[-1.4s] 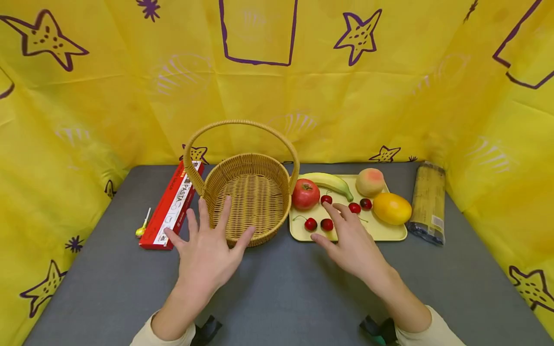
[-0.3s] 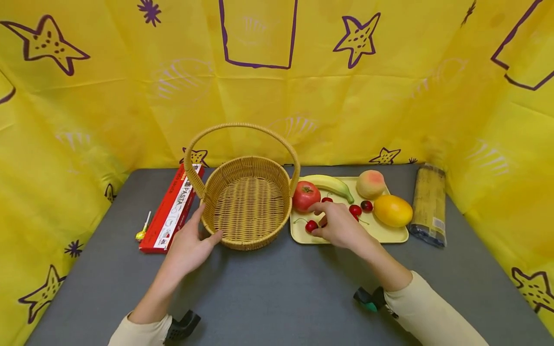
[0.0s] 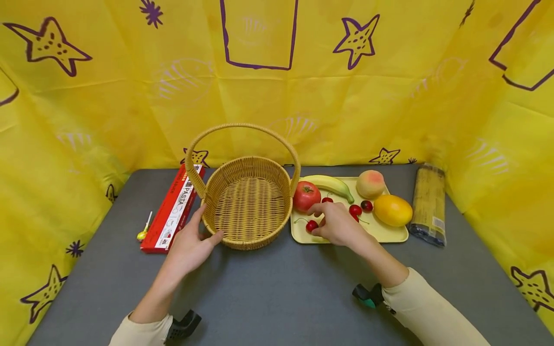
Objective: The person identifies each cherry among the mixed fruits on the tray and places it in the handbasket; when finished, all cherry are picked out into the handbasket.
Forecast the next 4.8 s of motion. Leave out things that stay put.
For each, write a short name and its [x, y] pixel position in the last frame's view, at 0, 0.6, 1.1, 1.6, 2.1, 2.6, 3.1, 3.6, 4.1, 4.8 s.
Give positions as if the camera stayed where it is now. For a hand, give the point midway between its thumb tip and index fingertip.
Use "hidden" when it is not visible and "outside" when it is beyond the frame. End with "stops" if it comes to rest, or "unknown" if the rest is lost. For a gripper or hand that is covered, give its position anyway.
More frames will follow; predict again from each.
red cherry: [312, 227] [310, 228] [309, 231] [308, 232] [307, 231] [308, 232] [308, 229] [307, 220] [290, 210] [255, 204]
right hand: [307, 227] [306, 231] [306, 235] [305, 234] [305, 234] [303, 235] [306, 232] [304, 224] [287, 214] [253, 207]

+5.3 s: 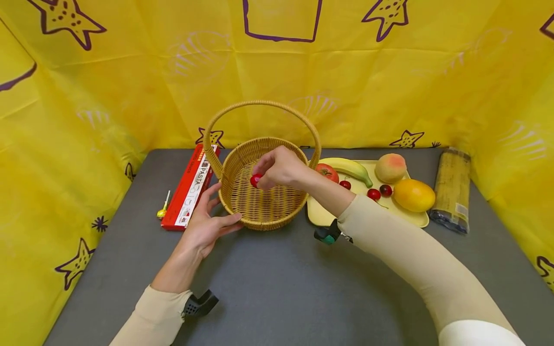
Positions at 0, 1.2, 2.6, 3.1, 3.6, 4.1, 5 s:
red cherry: [256, 180] [248, 211] stops
right hand: [253, 182] [241, 180] [250, 182] [259, 180] [273, 183] [291, 194] [335, 198]

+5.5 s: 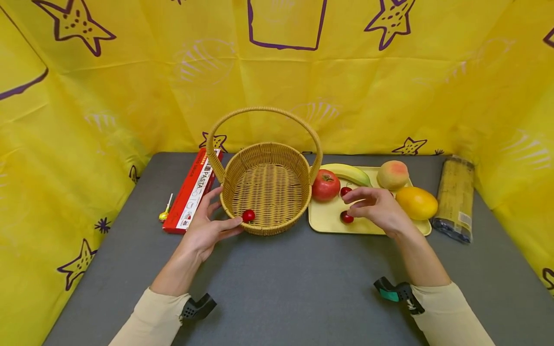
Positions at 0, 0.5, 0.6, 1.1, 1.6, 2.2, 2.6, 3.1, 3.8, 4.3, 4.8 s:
red cherry: [346, 217] [346, 217] [346, 217] [347, 217] [346, 218] [346, 216] [346, 215] [345, 210] [339, 199] [330, 193] [312, 186]
right hand: [344, 207] [346, 213] [345, 214] [343, 219] [343, 221] [342, 219] [342, 218] [341, 214] [336, 202] [326, 194] [310, 187]

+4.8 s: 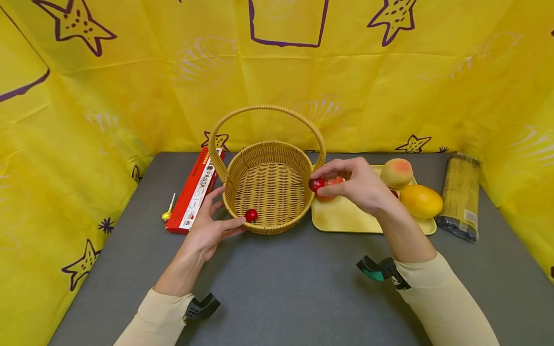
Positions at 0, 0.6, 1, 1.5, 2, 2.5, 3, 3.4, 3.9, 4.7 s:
red cherry: [316, 185] [291, 180] [275, 176] [267, 171] [260, 175] [251, 177] [243, 180] [245, 184] [246, 193] [248, 199]
right hand: [313, 186] [287, 182] [270, 177] [264, 172] [255, 176] [245, 178] [238, 180] [241, 185] [242, 193] [243, 200]

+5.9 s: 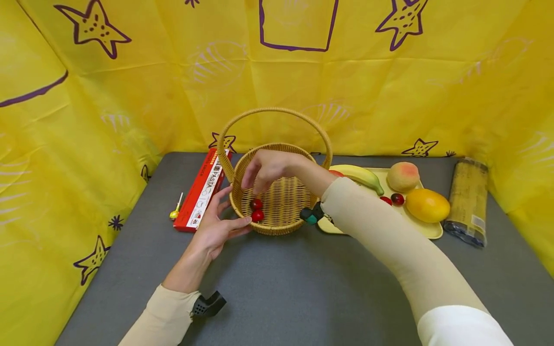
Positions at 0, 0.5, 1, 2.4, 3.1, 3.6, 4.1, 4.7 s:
right hand: [245, 191] [254, 190] [267, 193] [345, 191] [358, 182] [360, 180] [358, 183] [356, 188]

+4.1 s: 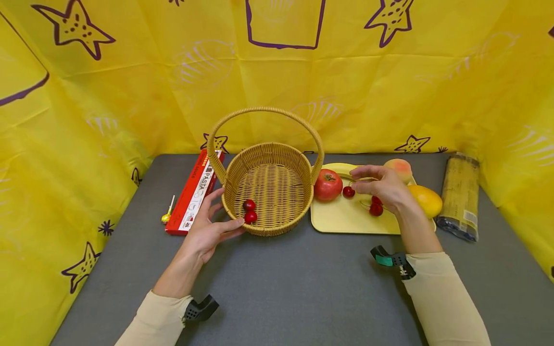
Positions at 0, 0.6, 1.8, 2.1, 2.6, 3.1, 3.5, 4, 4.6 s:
red cherry: [349, 192] [349, 192] [349, 192] [349, 192] [352, 192] [354, 190] [355, 188] [358, 182] [359, 175]
right hand: [350, 181] [349, 186] [345, 193] [346, 194] [347, 194] [351, 191] [351, 190] [354, 184] [356, 176]

